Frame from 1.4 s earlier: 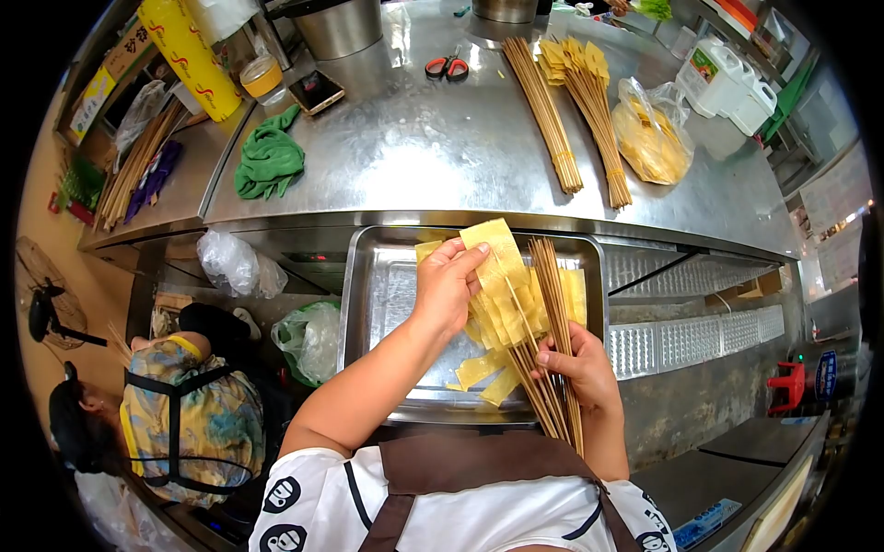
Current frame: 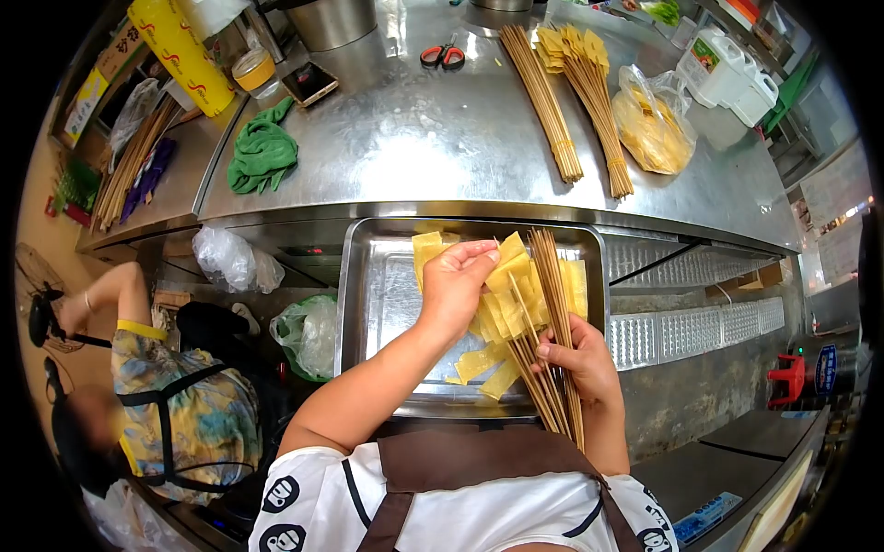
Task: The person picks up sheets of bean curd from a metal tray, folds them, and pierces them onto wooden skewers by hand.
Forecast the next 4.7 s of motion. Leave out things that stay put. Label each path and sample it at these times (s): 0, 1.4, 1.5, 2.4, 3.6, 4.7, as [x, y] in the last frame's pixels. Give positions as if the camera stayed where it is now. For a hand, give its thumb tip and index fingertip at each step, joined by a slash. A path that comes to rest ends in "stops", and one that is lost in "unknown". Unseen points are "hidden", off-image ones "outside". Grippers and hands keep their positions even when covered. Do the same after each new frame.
yellow bean curd sheet: [507, 258] [515, 285] [515, 285] hidden hidden hidden
yellow bean curd sheet: hidden hidden hidden [448, 279] [479, 221] [498, 259]
left hand: [494, 253]/[495, 248] [522, 294]/[515, 282] [520, 294]/[516, 282] [440, 312]/[453, 287] [466, 216]/[471, 214] [490, 251]/[492, 243]

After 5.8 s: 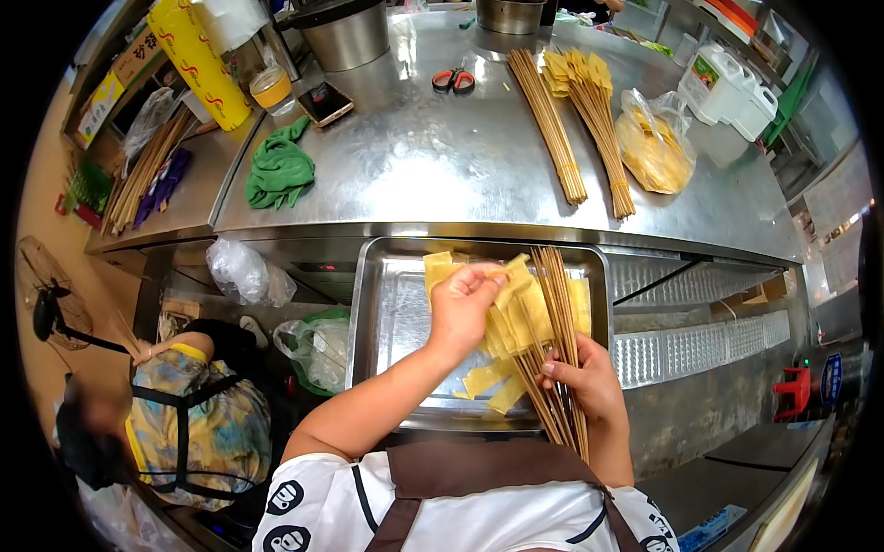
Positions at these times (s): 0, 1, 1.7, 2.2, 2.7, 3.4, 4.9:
yellow bean curd sheet: [512, 279] [512, 280] [516, 293] [515, 305] [516, 307] hidden hidden
yellow bean curd sheet: hidden hidden hidden hidden hidden [458, 304] [437, 287]
left hand: [499, 277]/[502, 272] [498, 267]/[498, 258] [519, 307]/[508, 282] [533, 335]/[533, 330] [526, 304]/[516, 298] [441, 326]/[459, 305] [423, 283]/[420, 279]

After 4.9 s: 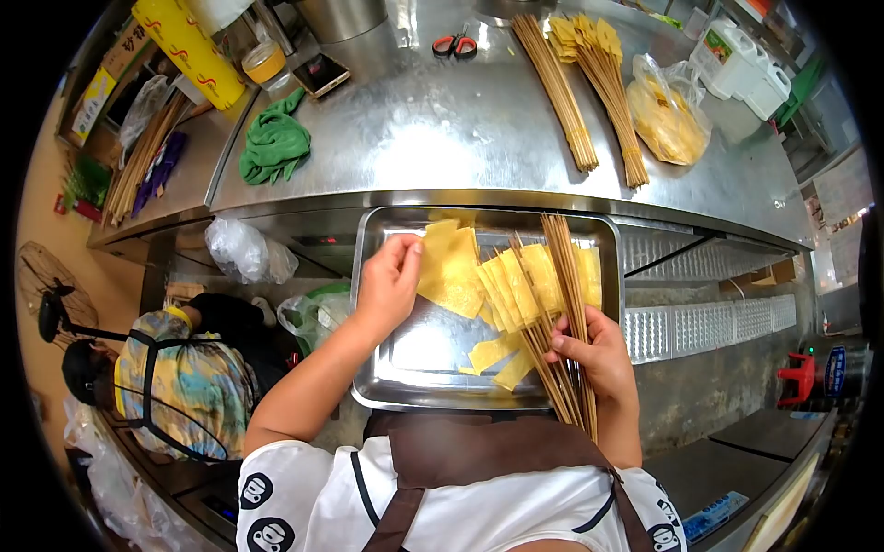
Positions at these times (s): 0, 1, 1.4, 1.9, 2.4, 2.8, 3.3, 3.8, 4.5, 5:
yellow bean curd sheet: [441, 258] [500, 219] [501, 225] [516, 259] [505, 237] [511, 248] [516, 250] [519, 263] [529, 277] [521, 283]
left hand: [426, 254]/[422, 249] [501, 237]/[500, 224] [496, 235]/[476, 203] [509, 256]/[510, 240] [495, 232]/[496, 228] [503, 244]/[497, 228] [504, 238]/[506, 235] [525, 279]/[502, 244] [535, 291]/[533, 277] [520, 284]/[503, 272]

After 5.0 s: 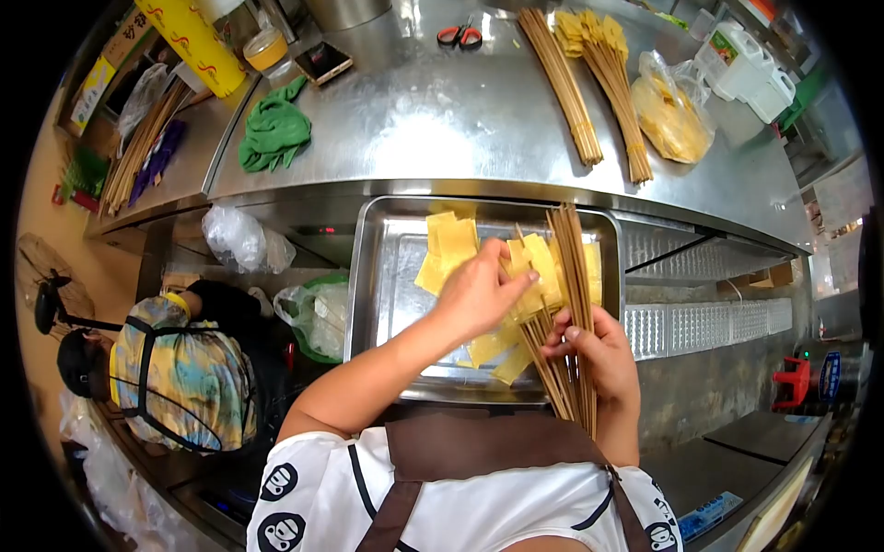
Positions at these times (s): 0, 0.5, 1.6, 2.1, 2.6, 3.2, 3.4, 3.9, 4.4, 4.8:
yellow bean curd sheet: [459, 248] [461, 260] [503, 212] [512, 230] [523, 255] [514, 221] [514, 219] [517, 232] [522, 232] [531, 245]
left hand: [521, 277]/[504, 265] [440, 296]/[450, 278] [485, 207]/[484, 199] [491, 220]/[468, 188] [517, 246]/[516, 232] [503, 214]/[487, 189] [503, 217]/[479, 185] [512, 232]/[503, 210] [512, 219]/[512, 215] [522, 240]/[517, 223]
right hand: [572, 328]/[560, 318] [567, 332]/[569, 320] [559, 341]/[568, 326] stops

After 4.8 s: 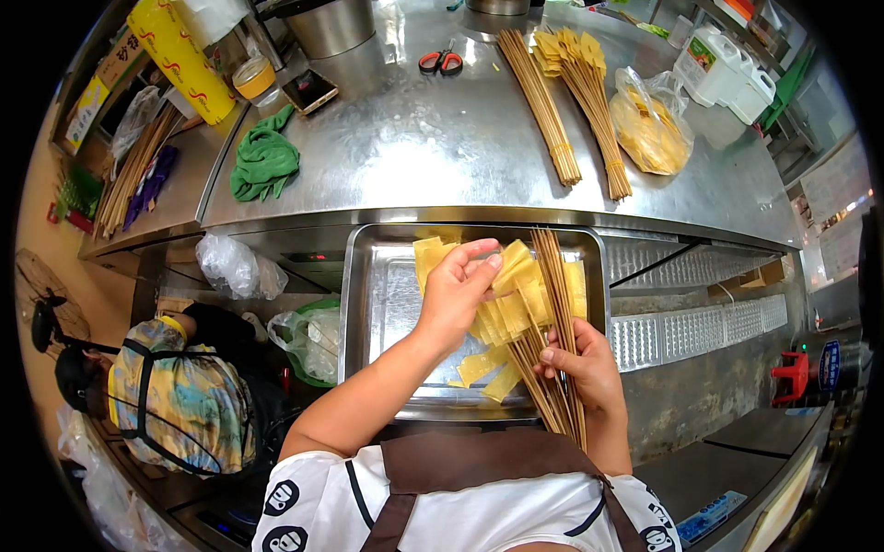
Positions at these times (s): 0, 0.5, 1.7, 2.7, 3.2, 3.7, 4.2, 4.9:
yellow bean curd sheet: [514, 268] [513, 276] [520, 291] hidden hidden hidden hidden hidden
yellow bean curd sheet: hidden hidden [445, 275] [428, 246] [480, 218] [499, 235] [502, 250] [510, 277]
left hand: [504, 264]/[499, 247] [518, 304]/[520, 282] [526, 304]/[506, 279] [427, 245]/[428, 232] [474, 219]/[473, 208] [495, 250]/[493, 234] [497, 245]/[499, 227] [506, 271]/[508, 254]

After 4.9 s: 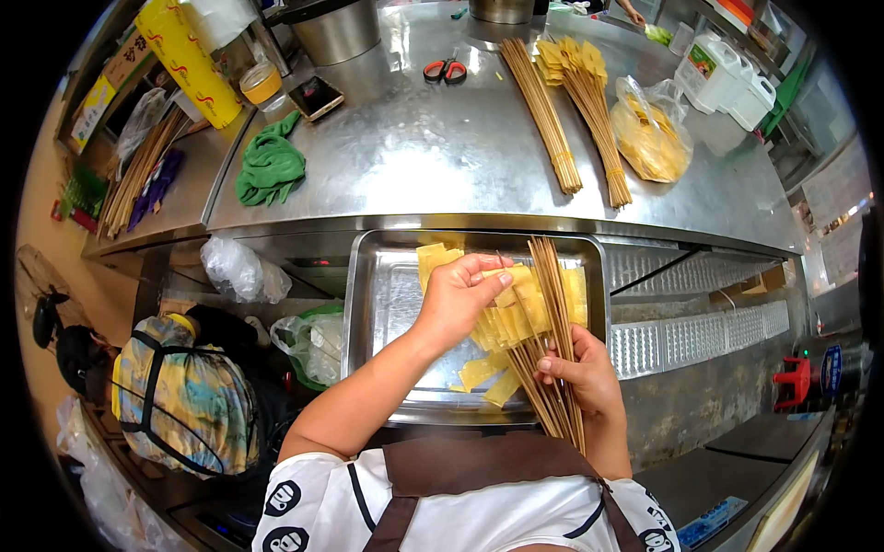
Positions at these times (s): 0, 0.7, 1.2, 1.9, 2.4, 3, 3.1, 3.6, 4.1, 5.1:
left hand: [507, 277]/[508, 261] [506, 267]/[508, 259] [495, 250]/[489, 245] [500, 260]/[506, 254] [519, 294]/[510, 261] [531, 332]/[533, 308] [533, 332]/[537, 307] [532, 299]/[529, 288] [521, 288]/[521, 266] [436, 303]/[453, 280]
right hand: [541, 362]/[552, 347] [542, 361]/[553, 348] [542, 363]/[552, 347] [541, 361]/[552, 347] [543, 360]/[555, 345] [544, 359]/[553, 342] [543, 359]/[552, 342] [551, 351]/[551, 343] [562, 350]/[556, 336] [555, 350]/[558, 340]

